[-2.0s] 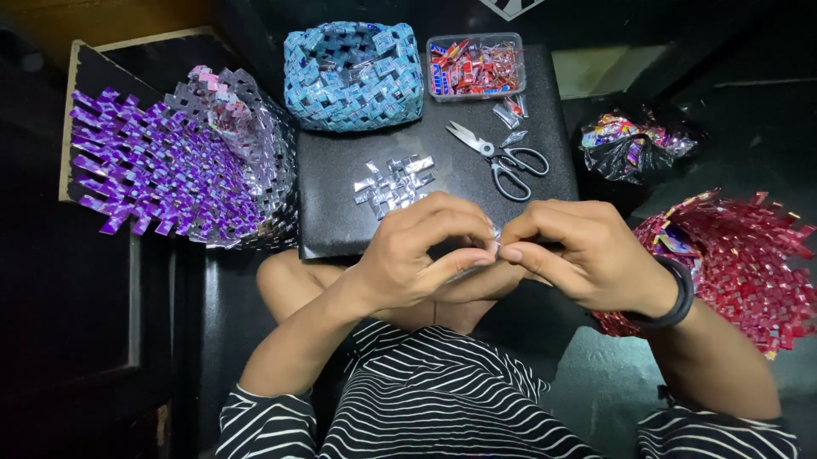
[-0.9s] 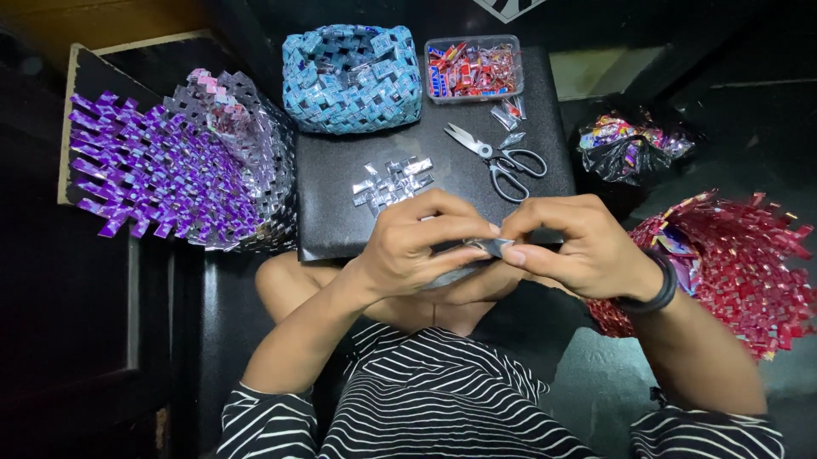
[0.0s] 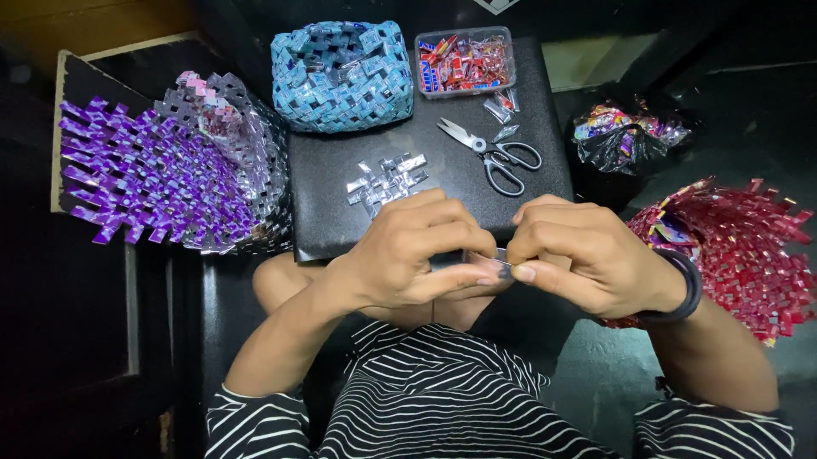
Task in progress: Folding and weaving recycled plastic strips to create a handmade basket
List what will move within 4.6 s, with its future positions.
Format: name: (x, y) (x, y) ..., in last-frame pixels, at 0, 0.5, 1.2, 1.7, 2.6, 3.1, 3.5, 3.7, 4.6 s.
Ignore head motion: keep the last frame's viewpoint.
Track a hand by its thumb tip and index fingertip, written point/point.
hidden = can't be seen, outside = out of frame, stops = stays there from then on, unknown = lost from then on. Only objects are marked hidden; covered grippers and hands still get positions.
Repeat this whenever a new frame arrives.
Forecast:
folded silver plastic strip: (498, 264) (499, 253) (499, 242) (490, 242) (498, 254) (493, 245) (488, 250) (491, 252) (483, 217)
left hand: (495, 272)/(495, 254) (480, 260)/(486, 254) (491, 259)/(491, 237) (492, 252)/(489, 228) (492, 265)/(498, 256) (484, 257)/(484, 247) (480, 262)/(472, 255) (477, 264)/(474, 259) (471, 222)/(479, 208)
right hand: (519, 266)/(514, 273) (518, 264)/(522, 268) (518, 247)/(508, 253) (507, 248)/(505, 250) (516, 266)/(513, 267) (515, 246)/(510, 241) (506, 253)/(507, 262) (507, 254)/(510, 265) (493, 219)/(493, 211)

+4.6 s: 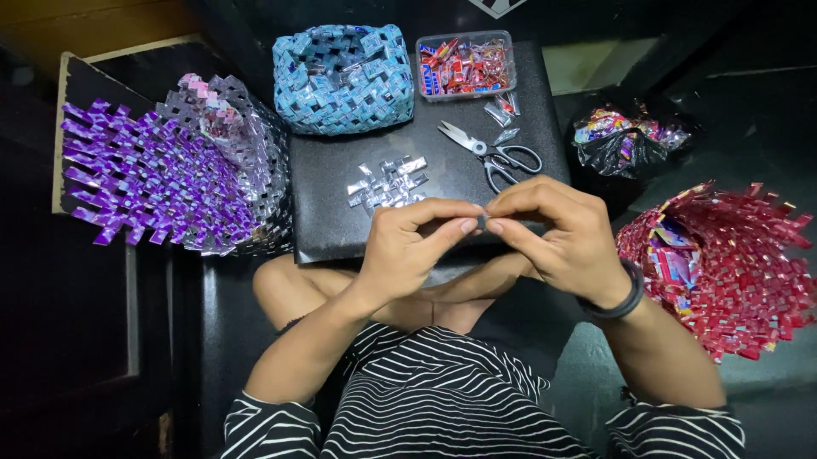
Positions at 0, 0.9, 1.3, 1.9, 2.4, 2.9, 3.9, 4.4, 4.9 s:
folded silver plastic strip: (483, 221) (408, 183) (416, 156) (429, 179) (433, 190) (435, 194) (441, 164) stops
small silver woven piece: (387, 185) (387, 185) (387, 185) (387, 185) (387, 185) (387, 185) (405, 194) stops
left hand: (471, 226)/(479, 212) (396, 187)/(396, 185) (401, 158)/(403, 152) (418, 183)/(420, 176) (424, 185)/(428, 182) (429, 186)/(434, 183) (417, 179)/(414, 167) stops
right hand: (493, 223)/(493, 214) (427, 180)/(423, 176) (428, 164)/(429, 162) (440, 183)/(437, 174) (440, 199)/(437, 187) (444, 197)/(437, 192) (445, 173)/(447, 167) stops

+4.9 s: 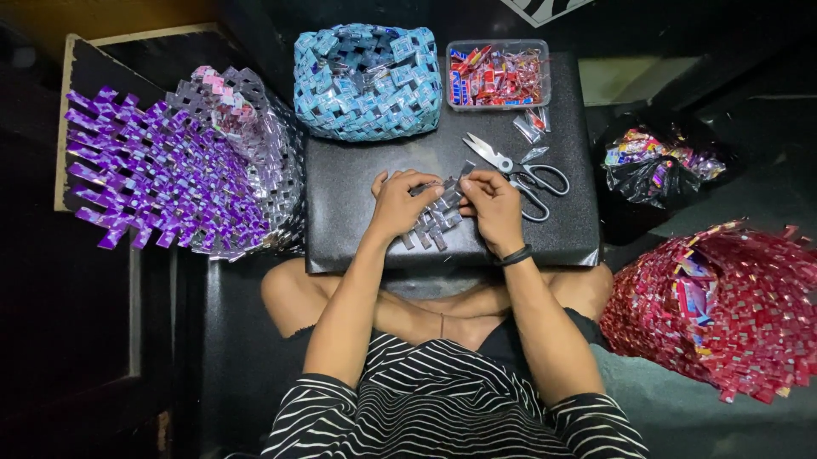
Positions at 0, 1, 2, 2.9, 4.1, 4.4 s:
folded silver plastic strip: (463, 173) (442, 188) (452, 196) stops
small silver woven piece: (434, 217) (432, 233) (434, 285) (448, 292) (446, 290) (437, 292)
left hand: (441, 190)/(439, 184) (439, 189)/(437, 186) (447, 190)/(451, 189) (455, 194)/(456, 192) (455, 210)/(457, 200) (450, 201)/(450, 194)
right hand: (467, 183)/(470, 176) (448, 184)/(447, 184) (462, 197)/(459, 204) (463, 197)/(459, 204) (464, 210)/(474, 188) (460, 211)/(465, 197)

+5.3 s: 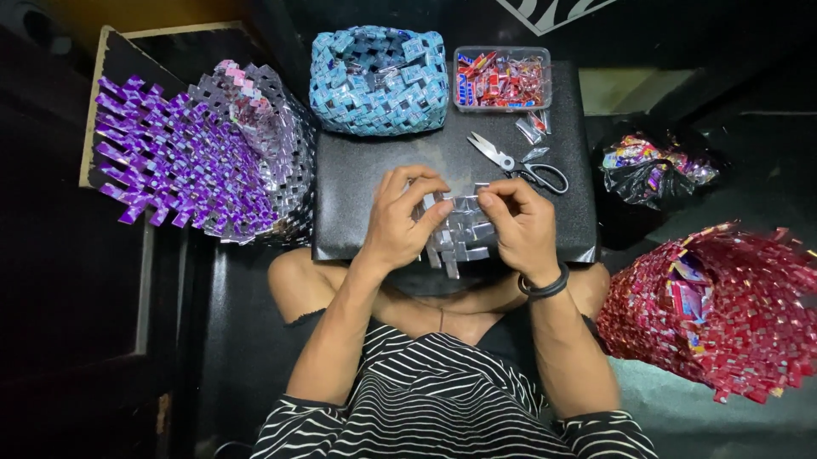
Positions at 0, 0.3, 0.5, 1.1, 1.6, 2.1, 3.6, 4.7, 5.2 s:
small silver woven piece: (460, 232) (457, 242) (459, 249) (464, 255) (471, 256) (470, 232) (452, 200) (433, 201) (431, 204)
left hand: (454, 204)/(446, 189) (455, 215)/(456, 213) (457, 224)/(456, 223) (459, 226)/(455, 233) (458, 230)/(450, 233) (447, 204)/(445, 189) (447, 187)/(443, 194) (441, 192)/(434, 201) (440, 189)/(433, 200)
right hand: (482, 193)/(480, 193) (480, 202)/(483, 204) (484, 198)/(488, 206) (486, 203)/(486, 208) (493, 207)/(498, 195) (504, 187)/(509, 182) (477, 210)/(476, 208) (458, 230)/(457, 222) (453, 228)/(461, 217)

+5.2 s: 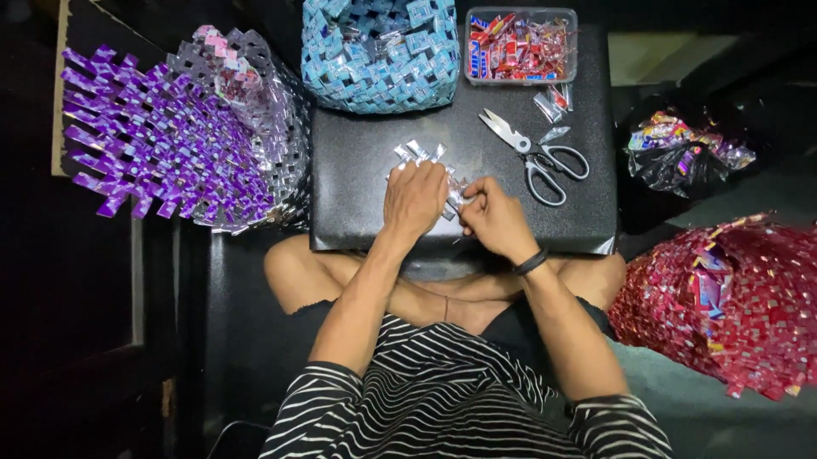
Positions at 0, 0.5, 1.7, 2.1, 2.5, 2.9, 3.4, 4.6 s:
left hand: (448, 171)/(439, 183) (449, 177)/(442, 183) (446, 171)/(438, 184) (446, 173)/(439, 181) (446, 173)/(441, 185) (450, 177)/(443, 183) (462, 200)/(458, 197) (451, 189)/(457, 182)
right hand: (460, 213)/(469, 200) (472, 176)/(480, 187) (461, 172)/(471, 180) (456, 169)/(470, 175) (463, 172)/(474, 172) (465, 173)/(479, 175) (472, 190)/(476, 197) (467, 174)/(485, 184)

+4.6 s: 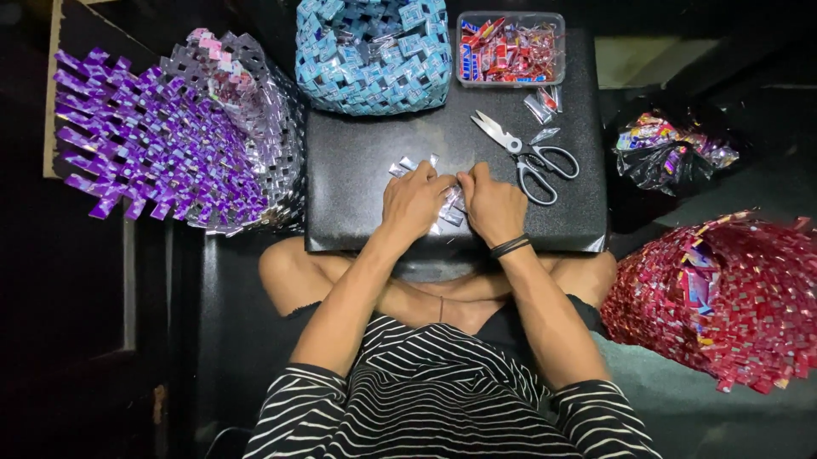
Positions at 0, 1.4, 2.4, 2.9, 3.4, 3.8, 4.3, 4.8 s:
small silver woven piece: (431, 193) (427, 186) (414, 175) stops
folded silver plastic strip: (545, 134) (545, 134) (474, 172) (481, 192) (482, 203) (479, 205) (474, 194) (466, 180)
left hand: (445, 190)/(451, 184) (448, 186)/(432, 162) (467, 190)/(457, 167) (460, 191)/(460, 177) (473, 212)/(470, 193) (461, 200)/(465, 189) (464, 193)/(460, 173) (438, 200)/(436, 189)
right hand: (461, 175)/(478, 185) (489, 167)/(500, 168) (489, 186)/(489, 171) (484, 205)/(484, 176) (484, 215)/(484, 199) (494, 202)/(483, 196) (483, 195)/(481, 183) (481, 186)/(479, 174)

